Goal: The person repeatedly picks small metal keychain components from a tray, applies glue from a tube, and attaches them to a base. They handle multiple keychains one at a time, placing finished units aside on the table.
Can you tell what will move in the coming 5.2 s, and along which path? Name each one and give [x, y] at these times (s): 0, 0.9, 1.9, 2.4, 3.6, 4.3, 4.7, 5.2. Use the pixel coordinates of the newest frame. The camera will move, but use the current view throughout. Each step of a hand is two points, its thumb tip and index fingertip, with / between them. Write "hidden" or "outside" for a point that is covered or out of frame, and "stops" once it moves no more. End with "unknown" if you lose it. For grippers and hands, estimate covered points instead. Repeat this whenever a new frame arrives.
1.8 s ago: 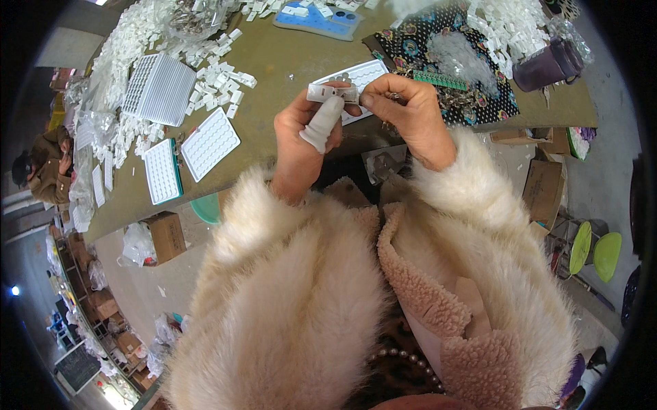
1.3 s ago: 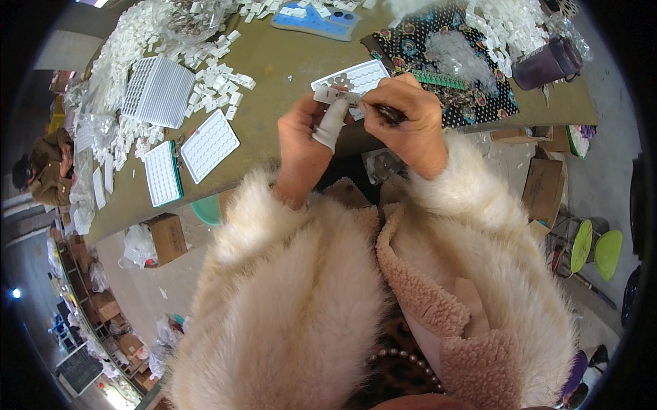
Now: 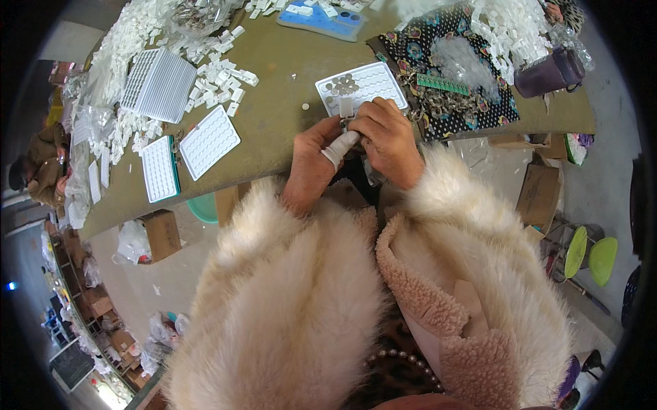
white battery case with LED wire: [347, 115] [275, 101] [284, 102] [314, 104] [319, 101] [328, 105] [332, 101] [351, 115]
left hand: [354, 134]/[354, 120] [283, 116]/[294, 110] [293, 119]/[300, 110] [321, 116]/[327, 113] [322, 114]/[331, 110] [336, 118]/[338, 111] [331, 113]/[335, 109] [336, 113]/[352, 126]
right hand: [358, 135]/[355, 130] [355, 71]/[354, 68] [315, 99]/[313, 98] [324, 106]/[322, 98] [356, 94]/[357, 89] [343, 109]/[337, 100] [346, 97]/[342, 86] [352, 107]/[345, 95]

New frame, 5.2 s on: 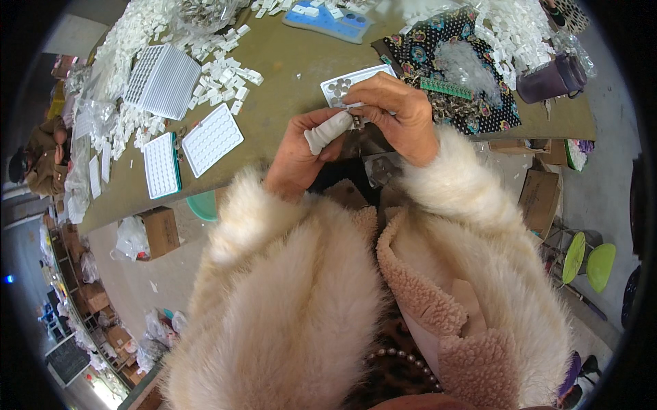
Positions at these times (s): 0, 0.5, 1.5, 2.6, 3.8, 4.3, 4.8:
white battery case with LED wire: [355, 116] [345, 113] [353, 110] [369, 111] [364, 112] [361, 115] [346, 115]
left hand: [341, 114]/[356, 127] [337, 108]/[356, 120] [341, 112]/[352, 110] [364, 117]/[368, 103] [347, 108]/[359, 110] [346, 108]/[357, 122] [333, 109]/[351, 112]
right hand: [357, 109]/[349, 96] [351, 123]/[350, 97] [423, 60]/[422, 58] [381, 88]/[387, 79] [372, 104]/[368, 99] [374, 108]/[370, 104] [394, 77]/[391, 70]

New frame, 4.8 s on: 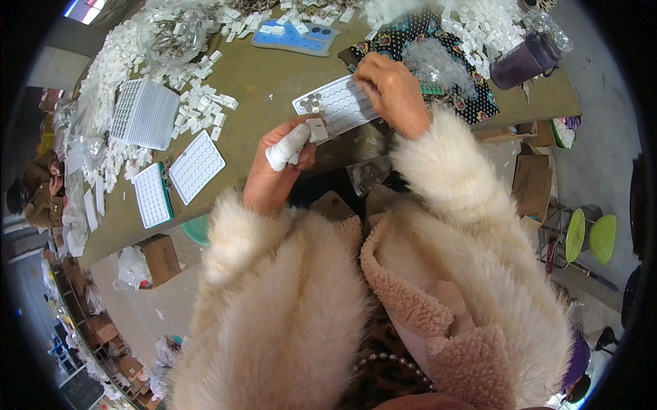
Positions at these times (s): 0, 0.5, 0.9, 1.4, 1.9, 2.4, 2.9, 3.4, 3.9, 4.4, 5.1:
white battery case with LED wire: [316, 130] [289, 145] [305, 176] [301, 190] [304, 180] [306, 170] [308, 161] [312, 164] [316, 163] [312, 171] [314, 169]
white hinged battery case: hidden hidden hidden hidden [236, 109] [303, 107] [320, 116] [311, 100] [314, 98] [299, 114] [299, 117]
coiled LED wire with small circuit board: hidden [372, 67] [323, 116] [338, 150] [348, 140] [353, 128] [348, 117] [332, 114] [332, 113] [333, 123] [325, 120]
left hand: [302, 127]/[322, 126] [272, 111]/[314, 121] [321, 128]/[331, 119] [337, 154]/[344, 155] [243, 114]/[242, 105] [294, 124]/[291, 103] [314, 118]/[323, 110] [314, 120]/[300, 97] [316, 120]/[302, 99] [317, 119]/[318, 112] [309, 115]/[315, 109]
right hand: [363, 85]/[358, 78] [360, 57]/[365, 53] [332, 118]/[327, 109] [342, 148]/[332, 144] [346, 122]/[339, 120] [339, 106]/[333, 99] [333, 120]/[332, 111] [332, 115]/[331, 110] [332, 119]/[331, 113] [331, 126]/[328, 117] [332, 121]/[335, 117]

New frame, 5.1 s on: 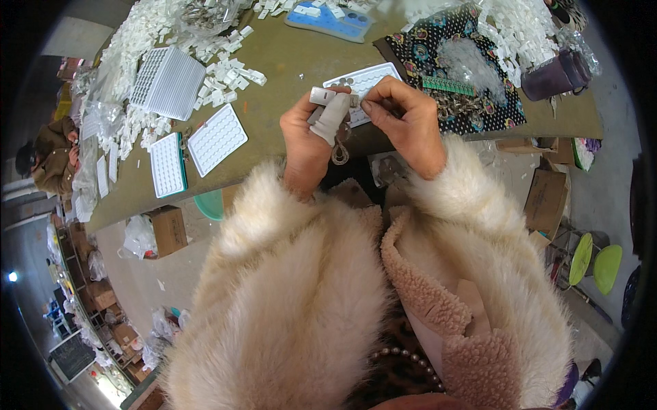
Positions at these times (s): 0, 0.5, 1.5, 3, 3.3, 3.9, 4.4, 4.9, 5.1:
white battery case with LED wire: [340, 153] [340, 164] [319, 165] [322, 159] [323, 159] [330, 164] [326, 169] [325, 166] [325, 161]
white hinged battery case: [331, 98] [348, 103] [323, 102] [335, 93] [334, 92] [336, 102] [347, 101] [361, 113] [346, 98]
coiled LED wire with small circuit board: [356, 105] [347, 145] [325, 147] [330, 145] [330, 144] [339, 147] [336, 151] [355, 146] [356, 139]
left hand: [341, 97]/[347, 93] [346, 111]/[357, 117] [325, 116]/[336, 117] [333, 107]/[341, 112] [332, 105]/[341, 109] [344, 114]/[349, 111] [345, 115]/[351, 117] [349, 107]/[363, 117] [335, 99]/[353, 111]
right hand: [364, 107]/[367, 102] [358, 131]/[359, 115] [356, 89]/[357, 84] [360, 92]/[355, 86] [362, 105]/[361, 95] [350, 104]/[350, 97] [355, 99]/[351, 92] [365, 106]/[359, 93] [355, 119]/[350, 92]

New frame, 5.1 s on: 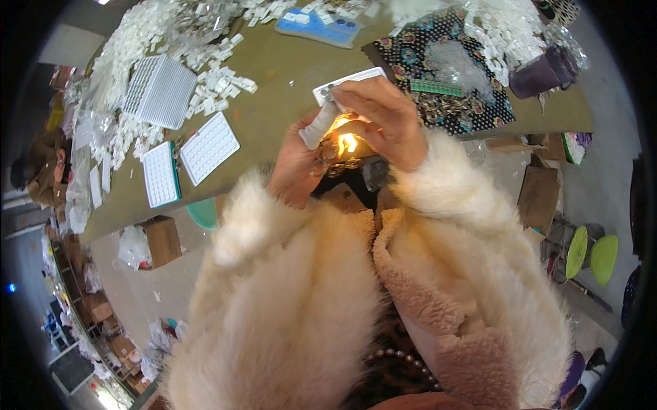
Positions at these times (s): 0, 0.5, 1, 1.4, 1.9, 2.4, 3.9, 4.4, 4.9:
white battery case with LED wire: [317, 166] [318, 165] [315, 166] [317, 164] [332, 171] [319, 167] [313, 174] stops
white hinged battery case: [336, 104] [338, 109] [343, 110] [344, 110] [366, 113] [351, 104] [354, 121] [351, 120] [351, 115]
coiled LED wire with small circuit board: [347, 143] [333, 149] [337, 161] [344, 136] [344, 153] [348, 128] [341, 155] [334, 154] [333, 153]
left hand: [326, 104]/[344, 116] [329, 104]/[345, 115] [329, 113]/[342, 113] [330, 114]/[342, 110] [362, 122]/[365, 106] [342, 114]/[349, 106] [345, 114]/[357, 124] [340, 112]/[352, 125] [338, 108]/[349, 122]
right hand: [346, 124]/[340, 98] [352, 116]/[346, 98] [432, 66]/[429, 62] [421, 62]/[427, 61] [369, 90]/[372, 90] [362, 97]/[361, 89] [364, 121]/[367, 117] [361, 125]/[362, 119] [364, 109]/[361, 104]

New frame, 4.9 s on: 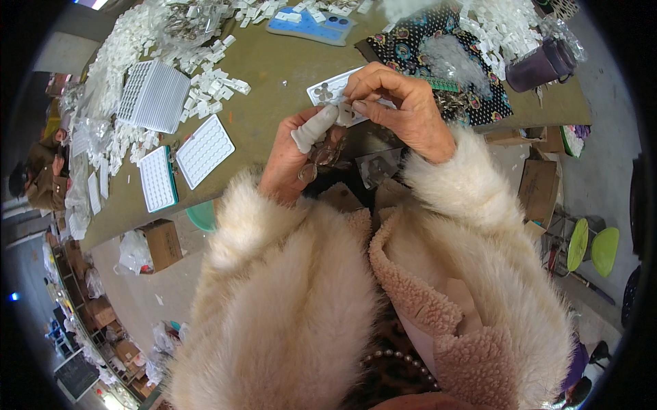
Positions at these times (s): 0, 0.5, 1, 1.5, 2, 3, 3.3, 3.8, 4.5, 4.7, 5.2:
white battery case with LED wire: [307, 171] [308, 169] [304, 176] [282, 160] hidden hidden hidden hidden hidden hidden hidden
white hinged battery case: [345, 114] [344, 114] [327, 131] [282, 135] [168, 31] hidden hidden hidden hidden hidden hidden
coiled LED wire with small circuit board: [327, 153] [328, 152] [323, 161] [305, 141] [178, 39] hidden hidden hidden hidden hidden hidden
green circuit board strip with LED wires: [441, 94] [441, 94] [441, 94] [417, 94] [435, 98] [392, 135] [390, 162] [370, 192] [392, 218] [406, 213] [409, 196]
white hinged battery case: hidden hidden hidden hidden hidden hidden [264, 74] [339, 149] [363, 178] [362, 161] [374, 156]
white hinged battery case: hidden hidden hidden hidden hidden [259, 68] [280, 93] stops
left hand: [331, 107]/[344, 120] [329, 105]/[341, 120] [314, 112]/[328, 132] [264, 97]/[283, 113] [145, 24]/[168, 17] [239, 78]/[255, 60] [258, 67]/[260, 53] [337, 157]/[342, 154] [356, 193]/[360, 178] [358, 179]/[364, 160] [368, 164]/[370, 154]
right hand: [358, 107]/[354, 102] [354, 108]/[350, 100] [336, 127]/[339, 119] [423, 93]/[423, 76] [437, 81]/[447, 71] [398, 119]/[393, 101] [380, 144]/[371, 128] [364, 168]/[357, 150] [378, 192]/[374, 179] [385, 181]/[386, 166] [389, 170]/[390, 157]

